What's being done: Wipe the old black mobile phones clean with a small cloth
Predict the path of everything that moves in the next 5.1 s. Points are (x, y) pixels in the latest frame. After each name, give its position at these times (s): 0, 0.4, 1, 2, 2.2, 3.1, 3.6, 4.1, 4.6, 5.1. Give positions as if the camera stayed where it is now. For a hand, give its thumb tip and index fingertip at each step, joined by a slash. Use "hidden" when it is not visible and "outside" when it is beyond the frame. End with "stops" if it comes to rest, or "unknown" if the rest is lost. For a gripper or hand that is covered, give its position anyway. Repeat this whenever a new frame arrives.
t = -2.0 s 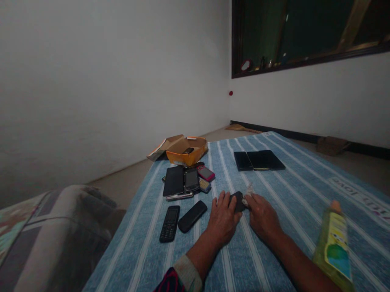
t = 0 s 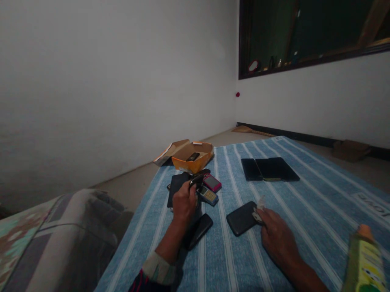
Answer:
small rounded black smartphone: (196, 179) (228, 187) (239, 187) (240, 190) (241, 190) (240, 191) (240, 189) (236, 186) (235, 188) (234, 190)
left hand: (194, 186)/(196, 184) (221, 183)/(221, 187) (237, 192)/(235, 187) (235, 200)/(240, 193) (235, 199)/(240, 195) (235, 200)/(238, 197) (237, 197)/(237, 193) (229, 181)/(230, 190) (227, 189)/(232, 189) (240, 222)/(235, 204)

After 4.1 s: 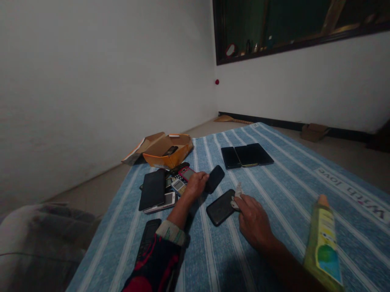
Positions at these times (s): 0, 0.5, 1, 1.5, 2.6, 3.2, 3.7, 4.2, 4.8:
small white cloth: (236, 197) (236, 197) (237, 197) (230, 197) (225, 198) (228, 199) (228, 198) (225, 198) (223, 199)
large black smartphone: (222, 207) (222, 207) (222, 206) (220, 210) (221, 217) (223, 217) (222, 217) (221, 219) (220, 220)
left hand: (208, 175)/(208, 184) (206, 183)/(211, 182) (218, 215)/(214, 197) (218, 226)/(214, 203) (222, 230)/(218, 207) (222, 230)/(221, 210) (222, 230)/(222, 213) (222, 230)/(222, 215) (223, 231)/(222, 217)
right hand: (246, 213)/(232, 200) (245, 213)/(232, 200) (246, 213)/(232, 201) (240, 215)/(227, 204) (237, 219)/(223, 210) (237, 216)/(227, 208) (237, 217)/(226, 208) (231, 217)/(222, 211) (230, 219)/(220, 210)

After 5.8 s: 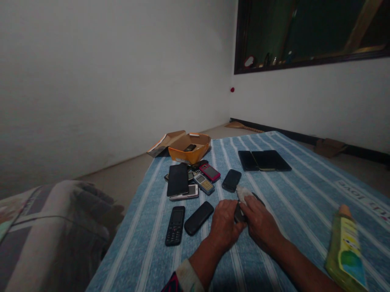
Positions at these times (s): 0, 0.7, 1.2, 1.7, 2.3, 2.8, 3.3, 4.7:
small white cloth: (243, 194) (249, 193) (248, 196) (242, 199) (254, 197) (242, 208) (244, 210) (251, 209)
large black smartphone: (239, 213) (243, 213) (243, 214) (246, 212) (247, 214) (249, 213) (247, 213) (246, 218)
left hand: (243, 222)/(242, 208) (243, 227)/(239, 202) (242, 227)/(240, 201) (244, 224)/(242, 200) (244, 229)/(241, 201) (243, 225)/(241, 200) (245, 225)/(246, 214) (247, 227)/(250, 214)
right hand: (248, 213)/(238, 204) (258, 211)/(247, 202) (253, 211)/(244, 205) (244, 218)/(234, 210) (258, 209)/(249, 206) (249, 221)/(235, 206) (250, 215)/(240, 209) (253, 212)/(245, 201)

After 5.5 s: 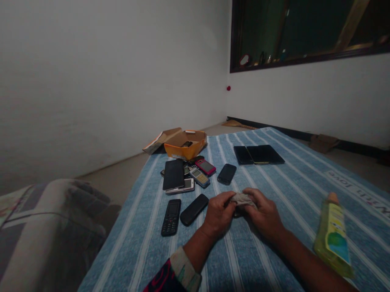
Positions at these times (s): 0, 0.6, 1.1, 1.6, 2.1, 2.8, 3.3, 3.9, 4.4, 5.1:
small white cloth: (243, 200) (241, 202) (243, 199) (243, 198) (239, 210) (240, 213) (245, 204) (244, 201) (248, 195) (235, 199)
left hand: (236, 203)/(240, 198) (235, 199)/(235, 199) (235, 200)/(232, 200) (235, 203)/(230, 202) (238, 207)/(235, 206) (236, 205)/(234, 211) (234, 200)/(235, 202) (239, 219)/(234, 190) stops
right hand: (244, 203)/(241, 195) (241, 202)/(238, 195) (246, 196)/(241, 193) (247, 196)/(242, 193) (238, 209)/(235, 206) (240, 214)/(236, 207) (246, 202)/(244, 199) (250, 202)/(246, 207) (253, 197)/(247, 200) (241, 202)/(235, 205)

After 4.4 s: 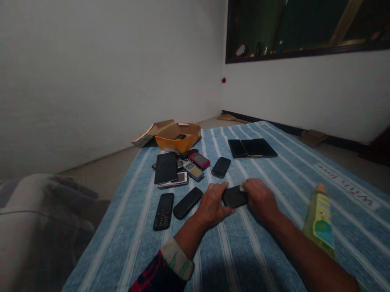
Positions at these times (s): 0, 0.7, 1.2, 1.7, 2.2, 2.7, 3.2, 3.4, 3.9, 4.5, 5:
small white cloth: (242, 188) (229, 193) (227, 194) (227, 195) (228, 195) (232, 195) (237, 196) (244, 194) (234, 201) stops
large black smartphone: (235, 196) (226, 199) (234, 195) (234, 196) (234, 196) (231, 199) (235, 197) (237, 197) (241, 194) (244, 191) (245, 192)
left hand: (233, 211)/(230, 185) (233, 212)/(229, 185) (232, 211)/(228, 186) (233, 212)/(228, 186) (234, 213)/(228, 186) (233, 214)/(228, 186) (232, 210)/(229, 186) (230, 209)/(228, 186) (229, 204)/(229, 186) stops
right hand: (247, 190)/(240, 192) (235, 195)/(229, 198) (232, 199)/(226, 201) (233, 199)/(228, 201) (235, 198)/(230, 200) (240, 196)/(234, 200) (243, 198)/(237, 202) (251, 199)/(244, 200) (240, 205)/(235, 208) (241, 207)/(235, 211) (243, 207)/(236, 210)

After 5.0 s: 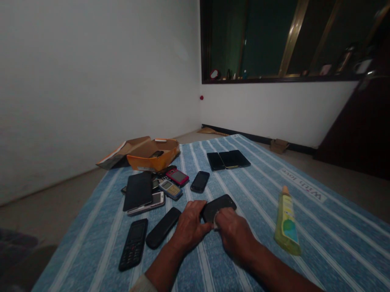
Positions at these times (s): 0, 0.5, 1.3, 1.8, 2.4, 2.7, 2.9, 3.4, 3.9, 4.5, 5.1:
small white cloth: (216, 220) (231, 206) (232, 205) (231, 203) (229, 204) (226, 201) (226, 200) hidden hidden hidden hidden
left hand: (209, 222)/(209, 204) (209, 224)/(209, 205) (209, 225)/(208, 206) (210, 226)/(209, 207) (211, 226)/(209, 208) (212, 225)/(210, 208) (212, 226)/(210, 208) (212, 226)/(208, 198) (211, 226)/(206, 197) (211, 226)/(208, 198) (211, 224)/(210, 197)
right hand: (224, 224)/(217, 228) (238, 208)/(232, 211) (240, 207)/(233, 209) (237, 208)/(229, 209) (235, 207)/(227, 209) (230, 204)/(223, 205) (232, 200)/(226, 204) (225, 196)/(220, 200) (222, 199)/(217, 202) (230, 197)/(223, 198) (229, 196)/(223, 198)

